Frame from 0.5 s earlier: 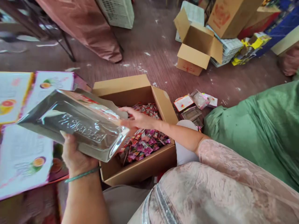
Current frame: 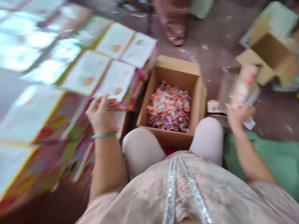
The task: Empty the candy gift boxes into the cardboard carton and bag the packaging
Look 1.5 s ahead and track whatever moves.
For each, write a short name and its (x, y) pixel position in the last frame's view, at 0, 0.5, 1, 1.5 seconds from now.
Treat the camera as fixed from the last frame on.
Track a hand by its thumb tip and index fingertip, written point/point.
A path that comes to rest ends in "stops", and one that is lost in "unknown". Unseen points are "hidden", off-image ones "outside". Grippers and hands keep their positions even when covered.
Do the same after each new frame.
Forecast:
yellow and pink grapefruit candy gift box: (119, 123) (119, 123) (118, 118) (110, 128)
left hand: (111, 96)/(110, 97) (116, 133)/(106, 136) (127, 126)/(110, 123) (107, 134)/(103, 129)

